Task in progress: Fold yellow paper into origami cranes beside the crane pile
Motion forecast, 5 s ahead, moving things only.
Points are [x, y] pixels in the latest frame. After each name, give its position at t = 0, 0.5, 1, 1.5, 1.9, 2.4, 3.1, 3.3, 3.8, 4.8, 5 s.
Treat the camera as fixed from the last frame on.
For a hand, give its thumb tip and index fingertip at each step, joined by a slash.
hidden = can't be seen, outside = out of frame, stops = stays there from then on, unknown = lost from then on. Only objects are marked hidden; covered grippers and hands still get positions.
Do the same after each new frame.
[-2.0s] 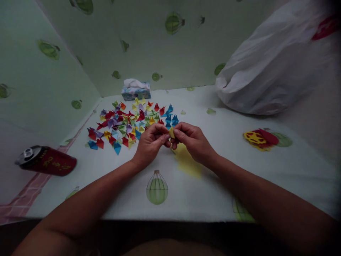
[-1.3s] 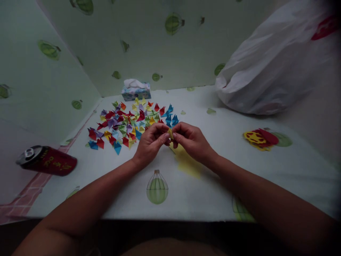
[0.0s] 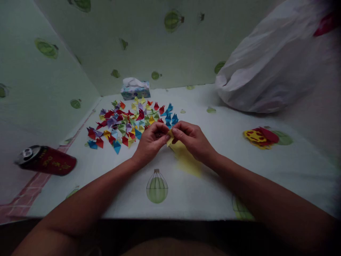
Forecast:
right hand: [169, 129]/[173, 136] [171, 131]/[173, 136] [174, 135]/[176, 138] [173, 134]/[175, 137] [172, 131]/[174, 134] [168, 134]/[173, 127] [170, 134]/[173, 137] [171, 134]/[175, 136] [174, 130]/[175, 135] stops

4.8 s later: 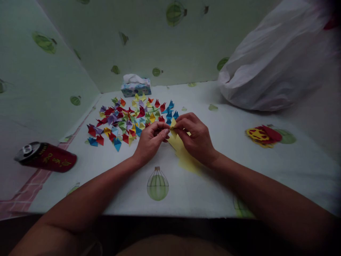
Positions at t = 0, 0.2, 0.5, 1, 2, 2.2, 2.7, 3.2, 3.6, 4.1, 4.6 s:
yellow origami crane: [173, 127] [172, 127] [171, 134] [168, 137] [171, 138] [172, 137] [172, 136] [171, 132] stops
left hand: [169, 130]/[169, 129] [171, 132]/[168, 128] [170, 132]/[168, 132] [164, 133]/[164, 134] [168, 137]/[167, 139] [169, 135]/[168, 136] [170, 133]/[170, 135] [171, 132]/[170, 135] [172, 130]/[167, 135] stops
right hand: [178, 127]/[176, 132] [176, 129]/[175, 133] [172, 132]/[173, 135] [170, 133]/[172, 137] [173, 135]/[172, 136] [173, 134]/[175, 136] stops

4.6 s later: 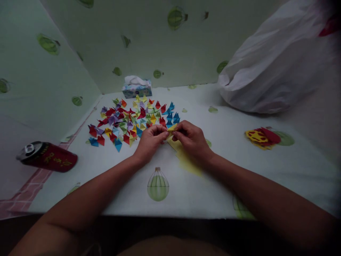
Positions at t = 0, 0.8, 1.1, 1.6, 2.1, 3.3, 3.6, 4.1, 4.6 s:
yellow origami crane: [171, 131] [171, 132] [171, 135] [169, 140] [167, 139] [164, 140] [164, 141] [163, 141] [159, 137]
left hand: [171, 133]/[167, 133] [172, 135]/[170, 133] [170, 133]/[171, 132] [174, 133]/[169, 137] [170, 131]/[166, 135] [164, 132]/[162, 134] [163, 133]/[163, 135] [163, 136]/[163, 134] [157, 132]/[156, 135]
right hand: [174, 133]/[176, 135] [173, 132]/[175, 135] [174, 132]/[174, 138] [172, 135]/[172, 140] [170, 134]/[170, 138] [165, 135]/[163, 138] [166, 136]/[163, 138] [164, 136]/[161, 137] [170, 128]/[170, 131]

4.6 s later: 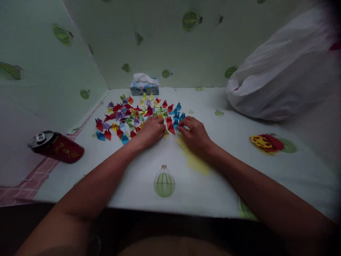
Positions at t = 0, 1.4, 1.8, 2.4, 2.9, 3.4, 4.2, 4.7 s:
yellow square paper sheet: [182, 143] [195, 145] [185, 136] [184, 144] [186, 141] [190, 140] [183, 139] [184, 140]
left hand: [164, 131]/[163, 134] [192, 136]/[188, 136] [187, 135]/[183, 135] [181, 140]/[179, 139] [178, 139]/[180, 139] [179, 142]/[184, 138] [185, 140]/[180, 148] [185, 140]/[178, 148]
right hand: [178, 127]/[178, 130] [201, 139]/[203, 143] [190, 136]/[191, 137] [190, 141]/[185, 139] [194, 139]/[191, 138] [196, 138]/[196, 137] [189, 138]/[193, 147] [187, 140]/[194, 150]

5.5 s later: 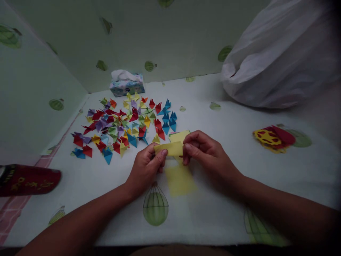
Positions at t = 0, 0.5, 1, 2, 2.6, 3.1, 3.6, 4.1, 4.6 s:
yellow square paper sheet: [169, 149] [172, 151] [171, 153] [175, 162] [175, 163] [179, 169] [180, 164] [174, 164] [175, 164]
left hand: [168, 150]/[162, 161] [171, 154]/[165, 165] [171, 154]/[164, 164] [174, 162]/[170, 167] [173, 164]/[168, 171] [171, 169]/[173, 174] [171, 167]/[173, 171] [176, 162]/[168, 166] [174, 157]/[168, 163]
right hand: [182, 145]/[185, 148] [181, 150]/[186, 155] [180, 153]/[185, 149] [178, 162]/[184, 171] [176, 164]/[179, 170] [180, 169]/[177, 175] [175, 166]/[178, 170] [178, 162]/[186, 170] [178, 162]/[183, 166]

